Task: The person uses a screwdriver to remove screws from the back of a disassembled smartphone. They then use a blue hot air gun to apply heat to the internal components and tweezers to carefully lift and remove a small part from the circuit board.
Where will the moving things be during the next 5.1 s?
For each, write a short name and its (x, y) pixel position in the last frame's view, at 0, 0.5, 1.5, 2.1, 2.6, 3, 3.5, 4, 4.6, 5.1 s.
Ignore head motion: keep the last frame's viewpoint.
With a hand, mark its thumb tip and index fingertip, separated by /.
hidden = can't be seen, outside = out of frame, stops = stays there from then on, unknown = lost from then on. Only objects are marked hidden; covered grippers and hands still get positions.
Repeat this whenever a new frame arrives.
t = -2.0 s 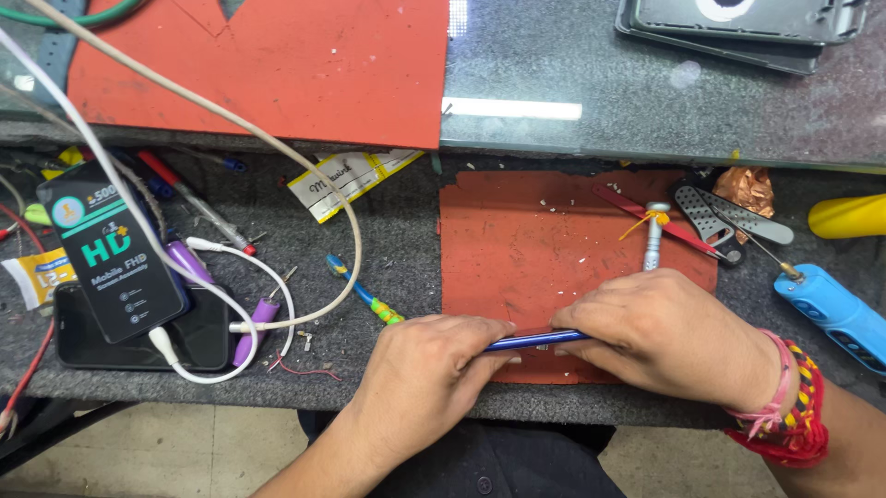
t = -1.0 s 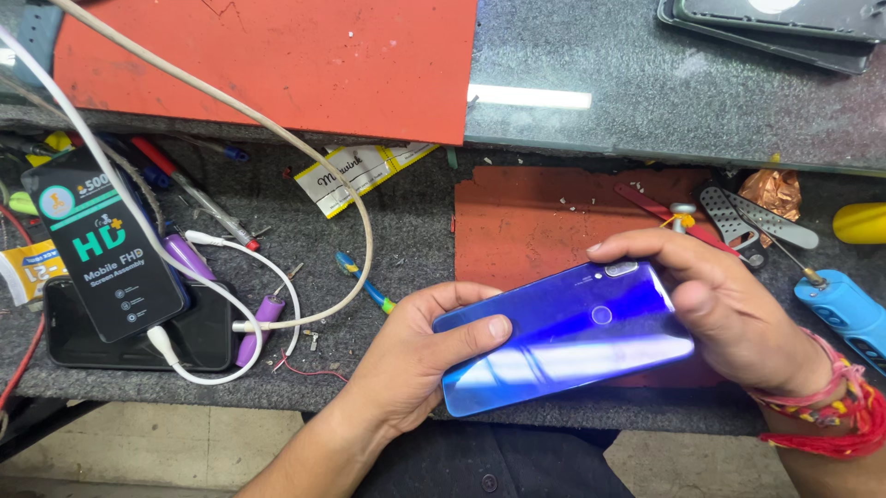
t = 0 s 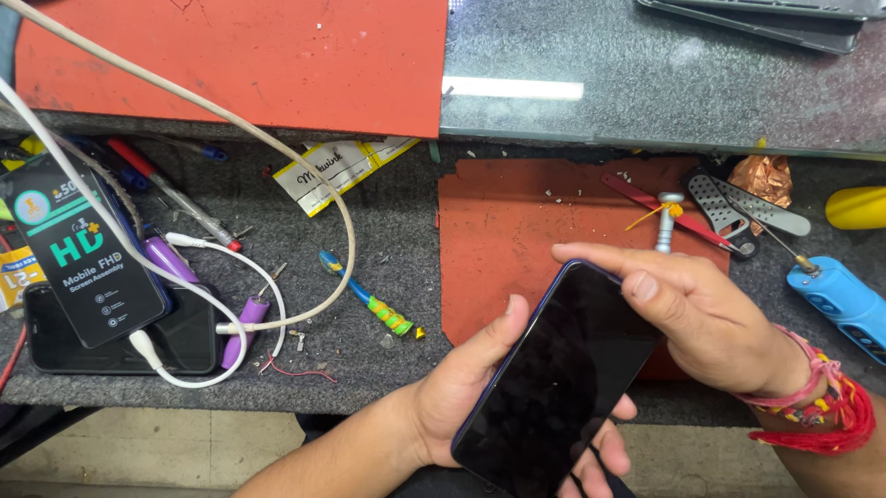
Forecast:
blue smartphone body: (556, 380) (559, 372) (559, 378) (559, 376) (562, 370) (557, 366) (579, 384) (537, 282) (505, 261) (505, 261)
blue phone back cover: hidden hidden hidden hidden hidden hidden (599, 388) (548, 277) (574, 254) (589, 195)
left hand: (509, 304)/(594, 421) (514, 301)/(600, 400) (533, 332)/(618, 382) (525, 321)/(605, 389) (538, 320)/(619, 378) (504, 301)/(615, 370) (591, 413)/(620, 354) (509, 325)/(545, 219) (494, 283)/(518, 219) (469, 197)/(481, 147)
right hand: (633, 281)/(563, 261) (597, 350)/(569, 261) (629, 311)/(599, 291) (652, 306)/(594, 275) (649, 304)/(604, 277) (637, 296)/(590, 270) (656, 328)/(640, 301) (600, 341)/(566, 259) (620, 279)/(604, 233) (673, 200)/(685, 170)

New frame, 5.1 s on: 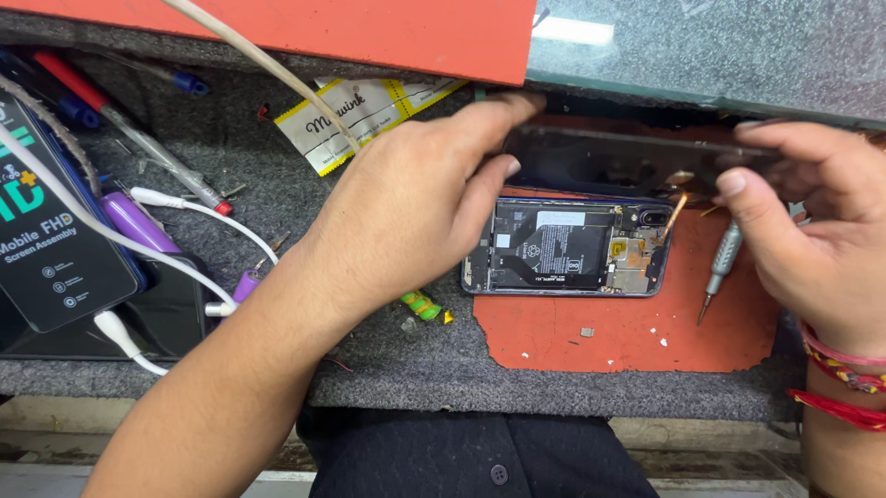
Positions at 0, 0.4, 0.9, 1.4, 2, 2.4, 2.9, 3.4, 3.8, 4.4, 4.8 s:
blue phone back cover: (630, 163) (630, 157) (596, 149) stops
silver precision screwdriver: (724, 259) (724, 259) (726, 249) (783, 296) (688, 273) (664, 265) (652, 265) (643, 266) (649, 268) (667, 276) (616, 275)
left hand: (513, 164)/(533, 103) (502, 156)/(506, 123) (496, 146)/(490, 120) (440, 234)/(453, 196) (488, 303)/(489, 198) stops
right hand: (728, 175)/(747, 142) (773, 165)/(792, 142) (718, 222)/(763, 204) (790, 275)/(816, 256) (625, 256)/(646, 245) (608, 254)/(626, 244) (593, 253)/(613, 247) (584, 251)/(603, 245) (586, 249)/(616, 248) (614, 246)/(641, 249) (582, 227)/(583, 203)

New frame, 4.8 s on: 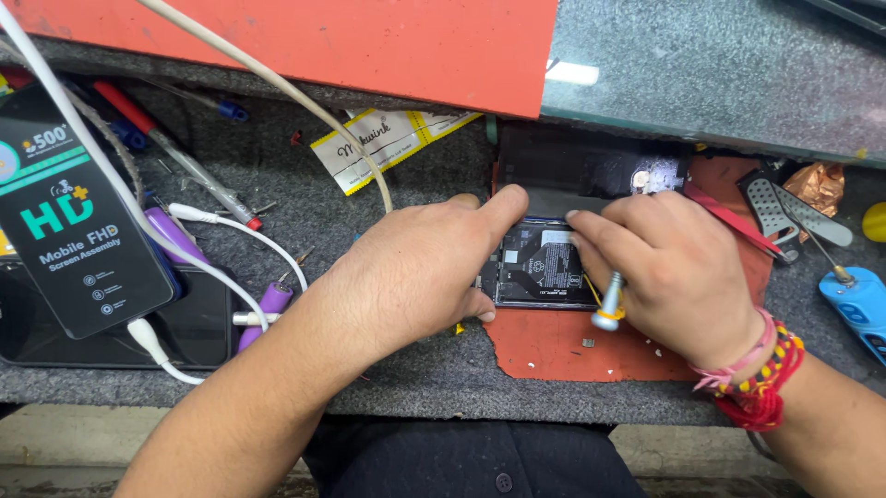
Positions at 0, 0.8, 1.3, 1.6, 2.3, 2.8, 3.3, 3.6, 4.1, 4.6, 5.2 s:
silver precision screwdriver: (611, 290) (630, 372) stops
blue electric tool with metal rod: (860, 307) (860, 307) (861, 321) outside (769, 368) (741, 317) (738, 315) (739, 314) (733, 311) (726, 309) (708, 306)
left hand: (486, 316)/(499, 219) (462, 294)/(505, 213) (452, 282)/(502, 212) (466, 291)/(508, 211) (486, 318)/(504, 223) (475, 311)/(526, 210) (480, 304)/(524, 212) (479, 305)/(524, 211) (480, 304)/(520, 215) stops
right hand: (578, 247)/(578, 223) (654, 411)/(661, 367) (811, 322)/(879, 304) (845, 334)/(844, 345) (719, 368)/(743, 297) (714, 328)/(718, 261) (710, 322)/(719, 258) (714, 323)/(717, 261) (710, 319)/(714, 260) (702, 320)/(707, 259) (689, 316)/(699, 251)

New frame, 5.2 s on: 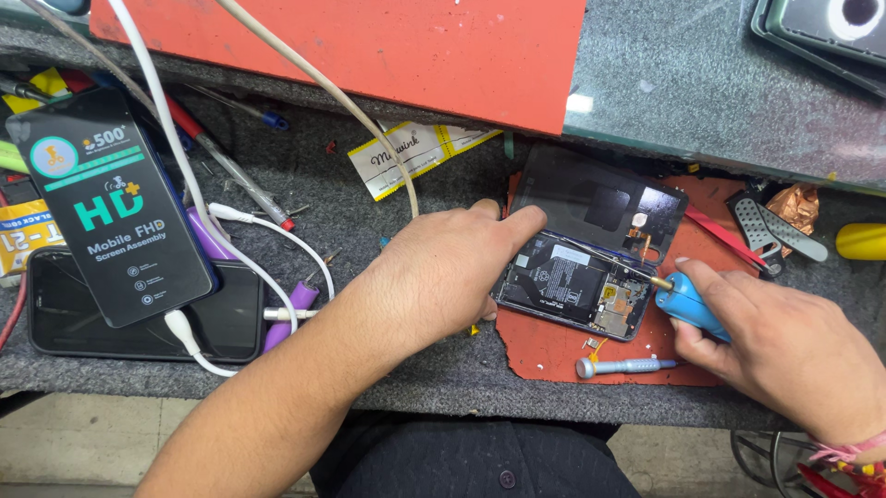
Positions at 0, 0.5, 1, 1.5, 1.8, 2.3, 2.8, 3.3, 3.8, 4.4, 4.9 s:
blue electric tool with metal rod: (702, 313) (680, 332) (694, 355) (640, 415) (610, 380) (589, 388) (586, 388) (581, 393) (580, 392) (577, 389) (584, 396)
left hand: (487, 309)/(523, 227) (487, 314)/(521, 228) (496, 319)/(522, 227) (607, 365)/(631, 326) (577, 331)/(610, 300) (606, 301)/(594, 309) (607, 287)/(607, 303) (566, 176)/(584, 192) stops
right hand: (682, 328)/(690, 266) (659, 348)/(675, 285) (670, 371)/(683, 307) (689, 410)/(590, 342) (647, 342)/(565, 320) (634, 394)/(549, 337) (598, 441)/(551, 342) (603, 449)/(542, 303) (601, 444)/(544, 300) (595, 443)/(542, 300) (607, 449)/(542, 304)

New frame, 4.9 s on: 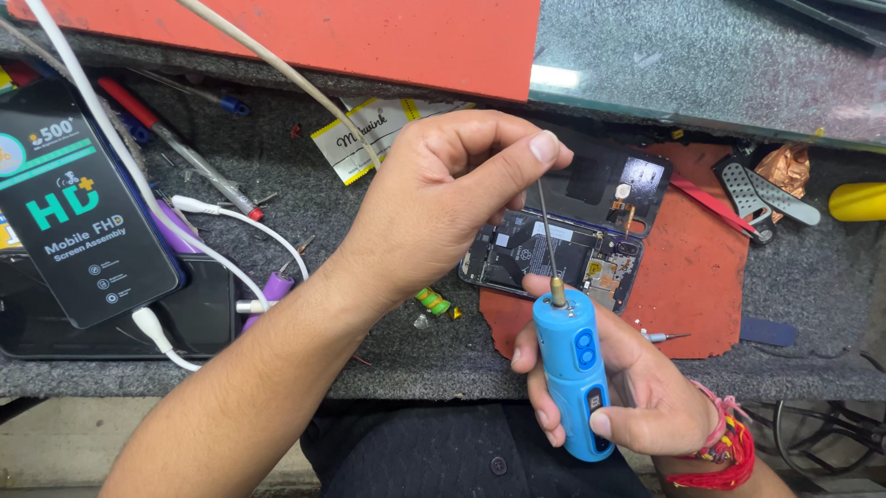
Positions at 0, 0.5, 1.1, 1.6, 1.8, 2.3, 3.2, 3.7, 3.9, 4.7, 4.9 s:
blue smartphone body: (551, 259) (551, 259) (551, 259) (557, 255) (560, 254) (558, 255) (559, 262) (565, 256) (565, 257) (572, 253) (573, 251)
blue electric tool with metal rod: (574, 373) (574, 372) (620, 378) (635, 370) (635, 367) (633, 378) (582, 431) (563, 436) (561, 436) (608, 406) (619, 395)
left hand: (542, 151)/(562, 163) (544, 154)/(559, 164) (511, 158)/(493, 159) (495, 196)/(487, 189) (498, 196)/(489, 189) (484, 197)/(488, 191) (467, 298)/(477, 220) (483, 294)/(480, 217) (480, 296)/(479, 219) (484, 294)/(492, 213) (495, 292)/(497, 208)
right hand: (598, 425)/(530, 284) (599, 421)/(534, 282) (605, 391)/(576, 315) (610, 380)/(582, 329) (610, 378)/(581, 324) (603, 374)/(577, 334) (582, 414)/(555, 362) (561, 420)/(548, 357) (558, 419)/(545, 355) (604, 382)/(578, 326) (606, 371)/(581, 314)

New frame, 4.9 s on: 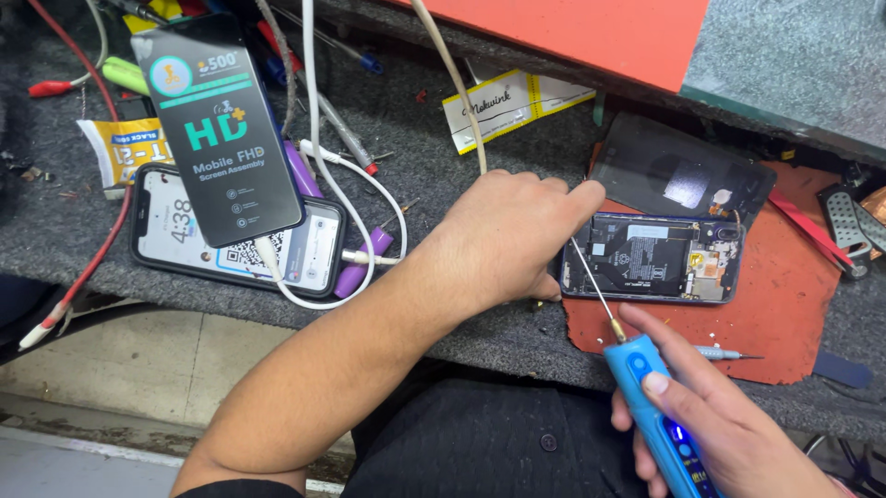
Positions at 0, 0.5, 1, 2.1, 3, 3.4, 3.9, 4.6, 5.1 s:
blue electric tool with metal rod: (660, 414) (677, 402) (700, 373) (716, 382) (733, 490) (685, 487) (687, 490) stops
left hand: (555, 290)/(575, 207) (558, 297)/(577, 208) (557, 301)/(573, 210) (558, 299)/(569, 208) (560, 331)/(561, 240) (561, 334)/(563, 240) stops
right hand: (652, 387)/(628, 329) (648, 375)/(640, 304) (668, 383)/(667, 306) (700, 402)/(672, 312) (711, 475)/(700, 418) (670, 495)/(652, 431) (671, 496)/(654, 434) (681, 496)/(663, 435) outside/(661, 438)

